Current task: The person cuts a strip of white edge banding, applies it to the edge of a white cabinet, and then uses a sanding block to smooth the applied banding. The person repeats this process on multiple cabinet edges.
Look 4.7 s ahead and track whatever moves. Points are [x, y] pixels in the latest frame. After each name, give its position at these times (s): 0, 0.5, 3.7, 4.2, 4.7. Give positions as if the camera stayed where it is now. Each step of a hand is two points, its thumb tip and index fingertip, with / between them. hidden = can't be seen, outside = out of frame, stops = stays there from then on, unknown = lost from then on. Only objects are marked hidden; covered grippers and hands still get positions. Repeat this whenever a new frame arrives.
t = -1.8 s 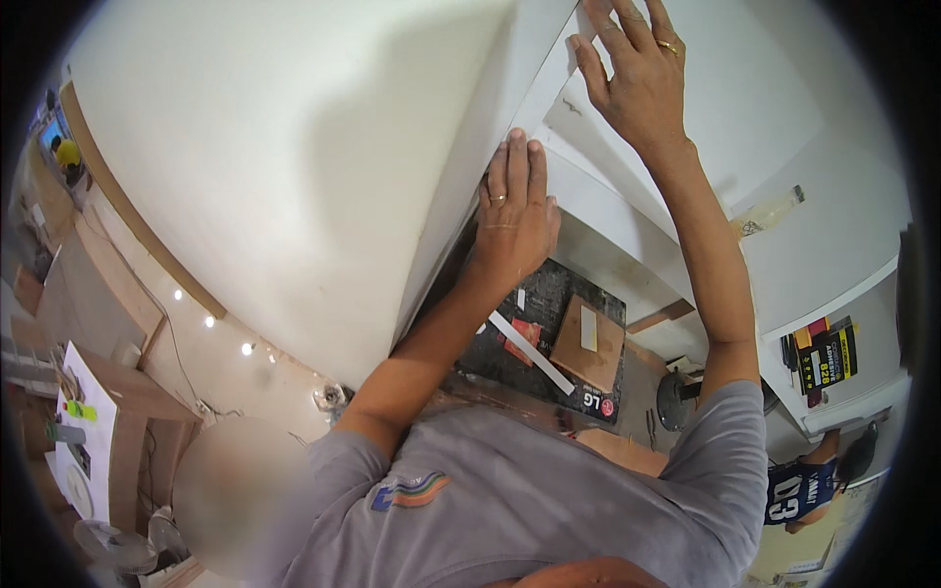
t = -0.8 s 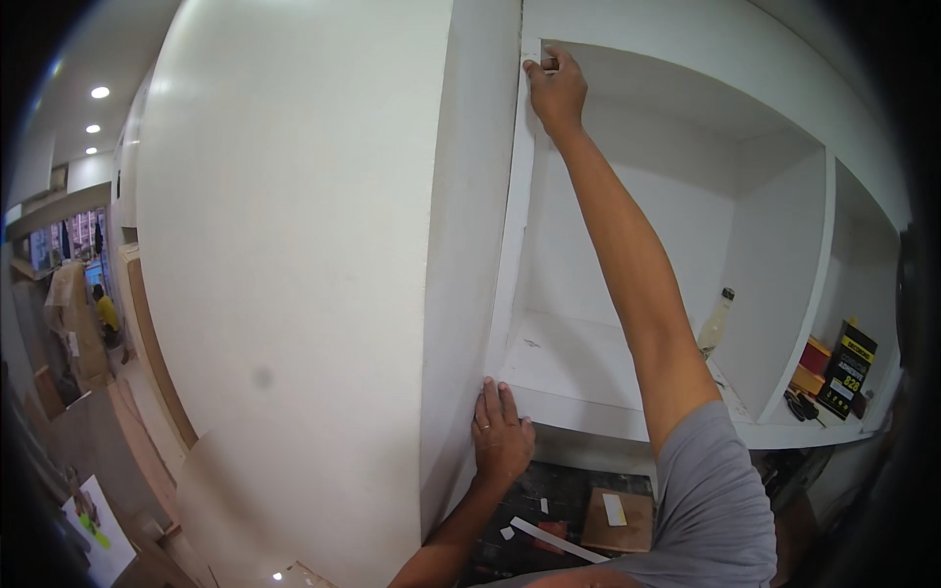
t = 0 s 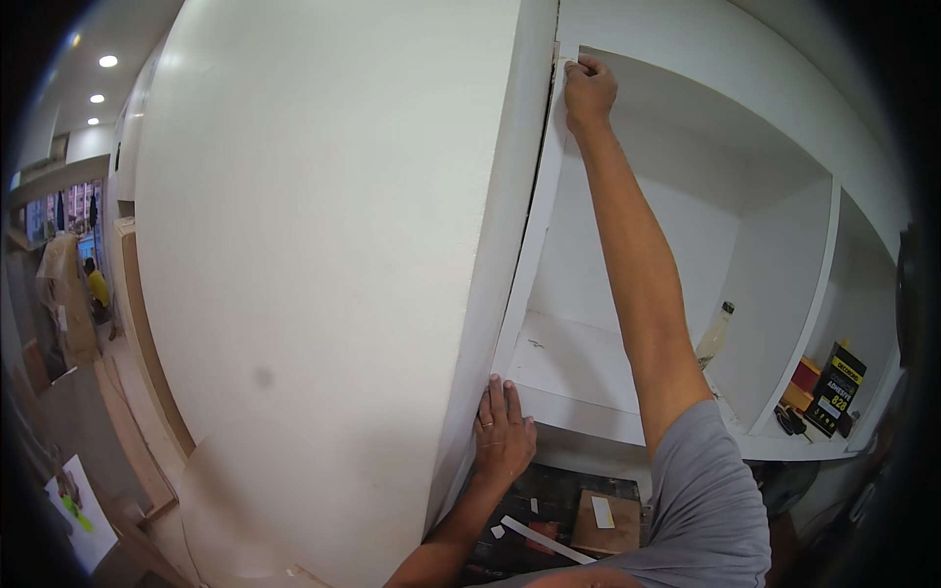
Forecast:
long white edge banding strip: [541, 213] [541, 216] hidden outside outside
left hand: [531, 422]/[507, 385] [531, 421]/[508, 384] outside/[483, 585] outside outside
right hand: [566, 63]/[575, 58] [566, 62]/[574, 60] outside outside outside

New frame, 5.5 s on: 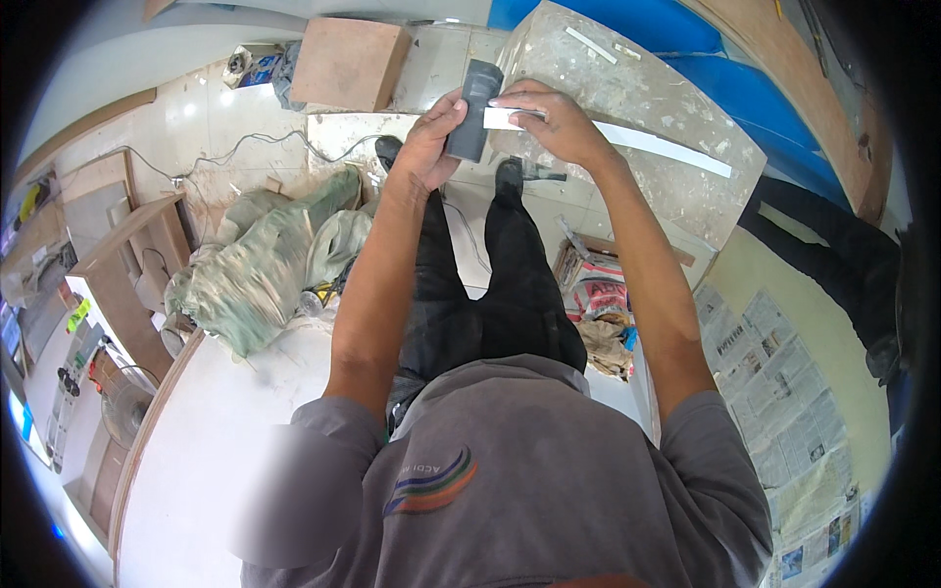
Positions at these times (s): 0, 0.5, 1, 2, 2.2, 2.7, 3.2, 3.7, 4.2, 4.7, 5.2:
wooden sanding block with black sandpaper: [472, 112] [477, 89] [501, 90] [499, 81] [514, 82] [505, 83] [507, 80] [503, 79] [510, 71] [514, 68] [526, 81]
left hand: [464, 103]/[476, 91] [473, 93]/[476, 80] [489, 109]/[495, 102] [463, 90]/[472, 92] [495, 98]/[491, 98] [488, 95]/[483, 95] [508, 105]/[474, 81] [498, 103]/[473, 83] [496, 96]/[489, 83] [499, 90]/[489, 77] [490, 88]/[486, 83]
right hand: [518, 117]/[501, 104] [524, 104]/[524, 87] [517, 112]/[514, 100] [516, 112]/[510, 98] [517, 111]/[510, 98] [516, 110]/[511, 97] [519, 112]/[511, 99] stops

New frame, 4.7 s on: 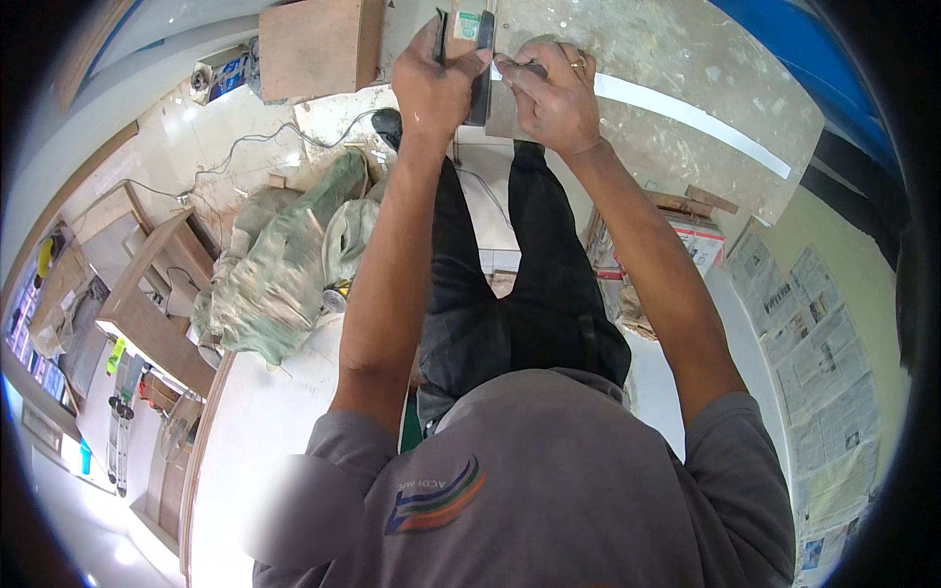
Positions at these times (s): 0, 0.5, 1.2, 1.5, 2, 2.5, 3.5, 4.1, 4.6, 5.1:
wooden sanding block with black sandpaper: [468, 62] [468, 77] [473, 77] [439, 73] [432, 67] [426, 67] [433, 73] [409, 72] [418, 75] [432, 91]
left hand: [485, 60]/[468, 44] [473, 58]/[469, 49] [476, 73]/[471, 64] [437, 63]/[423, 38] [468, 101]/[401, 38] [444, 75]/[404, 49] [398, 94]/[395, 72] [436, 75]/[408, 72] [419, 74]/[420, 74] [421, 81]/[436, 73]
right hand: [522, 83]/[497, 68] [512, 85]/[495, 71] [512, 85]/[499, 70] [509, 86]/[499, 67] [452, 60]/[445, 67] [448, 69]/[429, 60] [431, 91]/[447, 55] [421, 103]/[429, 67] [429, 129]/[439, 66] [502, 97]/[506, 70]

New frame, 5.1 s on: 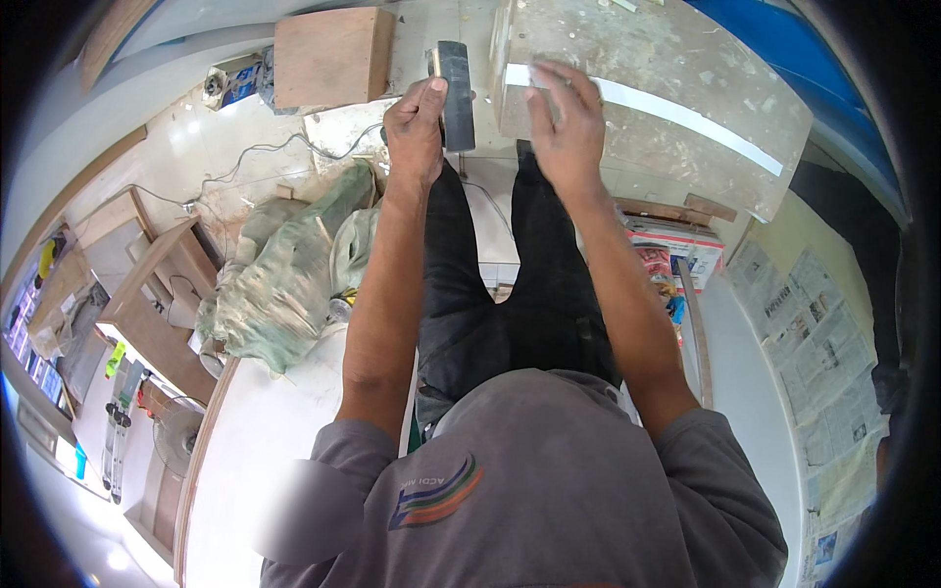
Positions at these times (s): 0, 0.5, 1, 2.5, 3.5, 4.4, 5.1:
wooden sanding block with black sandpaper: [451, 94] [491, 86] [490, 85] [487, 85] [485, 69] [485, 92] [485, 97]
left hand: [442, 84]/[455, 78] [493, 81]/[488, 69] [494, 76]/[484, 66] [483, 67]/[484, 88] [485, 63]/[480, 91] [482, 55]/[482, 83] [479, 52]/[483, 76]
right hand: [517, 100]/[521, 75] [519, 81]/[519, 67] [520, 84]/[510, 79] [509, 94]/[504, 80] stops

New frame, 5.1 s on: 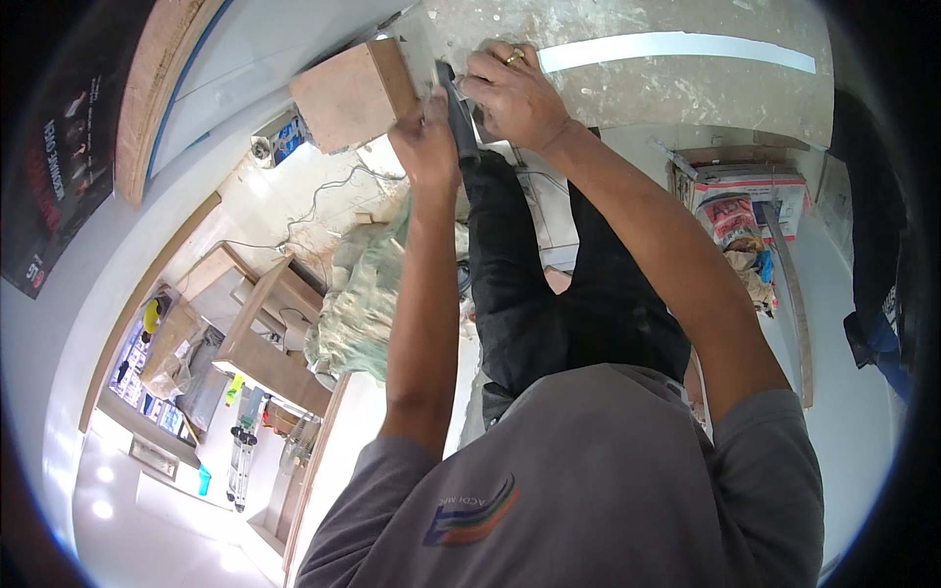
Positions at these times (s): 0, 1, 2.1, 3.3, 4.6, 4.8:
wooden sanding block with black sandpaper: [454, 112] [458, 124] [461, 127] [447, 89] [449, 92] [449, 96]

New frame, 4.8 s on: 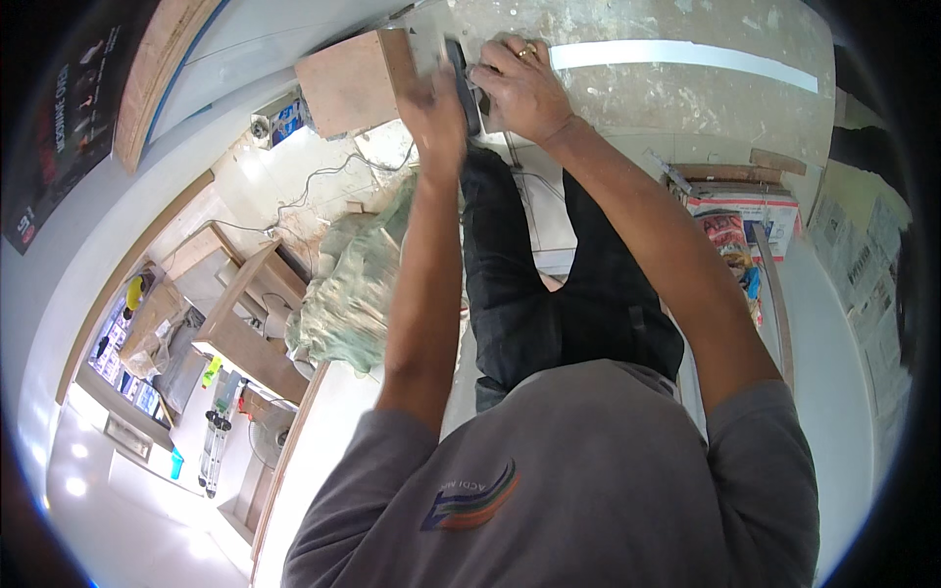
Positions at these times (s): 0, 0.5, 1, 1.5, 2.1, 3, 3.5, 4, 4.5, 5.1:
wooden sanding block with black sandpaper: [457, 85] [409, 92] [463, 185] [462, 92] [456, 67] [457, 84] [454, 81] [464, 103] [453, 70] [459, 92]
left hand: [446, 64]/[457, 79] [391, 79]/[406, 79] [448, 173]/[451, 167] [456, 82]/[451, 70] [450, 65]/[448, 52] [455, 88]/[450, 66] [463, 89]/[447, 64] [461, 95]/[447, 72] [463, 94]/[449, 66] [462, 97]/[448, 74]

